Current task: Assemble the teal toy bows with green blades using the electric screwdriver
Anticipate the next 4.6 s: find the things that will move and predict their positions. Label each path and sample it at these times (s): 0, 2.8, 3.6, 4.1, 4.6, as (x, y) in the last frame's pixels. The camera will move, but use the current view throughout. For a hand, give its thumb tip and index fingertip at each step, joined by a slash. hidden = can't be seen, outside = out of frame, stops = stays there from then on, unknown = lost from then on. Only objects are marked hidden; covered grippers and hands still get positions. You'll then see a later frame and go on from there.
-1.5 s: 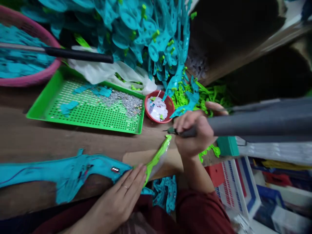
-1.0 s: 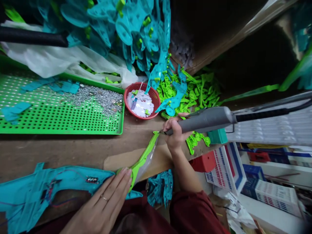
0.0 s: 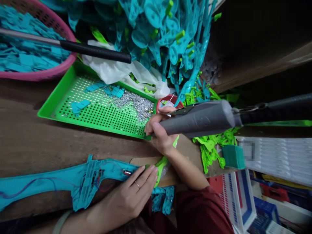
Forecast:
grey electric screwdriver: (195, 119) hidden (237, 135) stops
teal bow half with wires: (87, 180) (86, 182) (71, 200) (64, 182) (68, 181)
left hand: (146, 192)/(158, 178) (146, 185)/(156, 173) (63, 208)/(73, 196) (92, 185)/(98, 170) (90, 176)/(96, 172)

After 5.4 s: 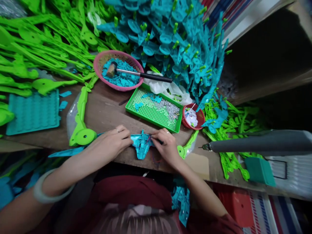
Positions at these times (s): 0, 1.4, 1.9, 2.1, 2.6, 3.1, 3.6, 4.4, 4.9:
left hand: (131, 144)/(131, 146) (135, 150)/(139, 147) (153, 152)/(155, 150) (155, 148)/(155, 148) (153, 151)/(156, 149) (155, 150)/(155, 150) (156, 152)/(160, 147) (156, 146)/(157, 147) (157, 150)/(159, 149)
right hand: (152, 137)/(150, 141) (159, 159)/(153, 154) (164, 151)/(160, 152) (165, 146)/(163, 149) (165, 146)/(162, 147) (168, 151)/(164, 149) (164, 144)/(164, 144) (164, 144)/(163, 146) (161, 142)/(161, 142)

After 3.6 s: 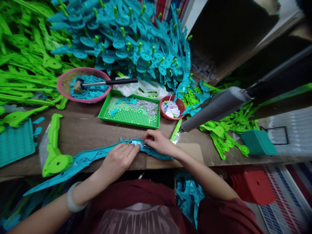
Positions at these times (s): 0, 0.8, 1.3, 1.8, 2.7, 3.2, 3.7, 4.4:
left hand: (136, 152)/(141, 147) (137, 146)/(139, 147) (138, 150)/(141, 148) (138, 150)/(140, 150) (141, 148)/(145, 145) stops
right hand: (145, 142)/(145, 142) (145, 143)/(145, 145) (144, 141)/(144, 142) (146, 143)/(147, 145) (155, 149)/(154, 151) (160, 152)/(157, 152) (161, 155)/(159, 157) (153, 150)/(152, 152)

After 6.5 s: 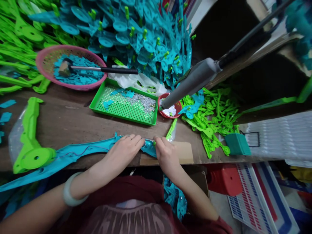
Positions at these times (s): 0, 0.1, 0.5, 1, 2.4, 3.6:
teal bow half with wires: (114, 144) (114, 143) (115, 143) (114, 143) (124, 162) hidden
left hand: (135, 146)/(141, 144) (135, 146)/(140, 144) (135, 145)/(140, 143) (136, 144)/(141, 143) (141, 145)/(148, 144) (168, 23)/(167, 12)
right hand: (157, 142)/(152, 142) (155, 140)/(150, 140) (154, 141)/(149, 140) (152, 148)/(147, 147) (151, 158)/(146, 152) (188, 109)/(190, 104)

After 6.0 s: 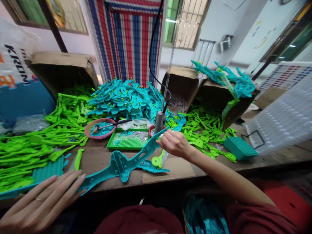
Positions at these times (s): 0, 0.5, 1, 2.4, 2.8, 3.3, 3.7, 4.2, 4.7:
teal bow cover shell: (119, 166) (122, 163) (125, 159) (148, 150) (124, 149) (121, 159) (121, 148) stops
green blade with clear edge: (78, 160) (78, 160) (78, 160) (78, 160) (78, 160) (78, 160) (72, 179) (77, 172) (78, 171)
right hand: (157, 141)/(164, 147) (158, 141)/(163, 142) (167, 137)/(172, 134) (186, 173)/(184, 162) (169, 178)/(160, 180) (133, 158)/(120, 151) (130, 150)/(122, 143) (87, 185)/(90, 181) (87, 181)/(92, 181)

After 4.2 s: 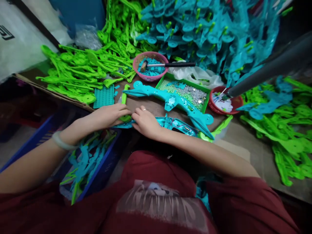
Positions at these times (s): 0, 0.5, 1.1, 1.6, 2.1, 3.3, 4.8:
teal bow half with wires: (167, 124) (167, 124) (167, 124) (167, 128) (172, 122) (176, 127) (176, 126)
teal bow cover shell: (171, 101) (171, 101) (166, 99) (160, 94) (160, 94) (158, 115) (170, 121)
green blade with clear edge: (124, 107) (125, 106) (126, 108) (120, 102) stops
left hand: (125, 120)/(131, 116) (126, 120)/(133, 117) (124, 121)/(133, 114) (138, 128)/(141, 122) (136, 127)/(141, 122) (167, 133)/(164, 128) (165, 132)/(164, 128)
right hand: (132, 123)/(134, 119) (131, 119)/(135, 120) (173, 108)/(169, 95) (159, 111)/(153, 108) (146, 122)/(140, 121) (169, 116)/(155, 104) (179, 125)/(175, 113)

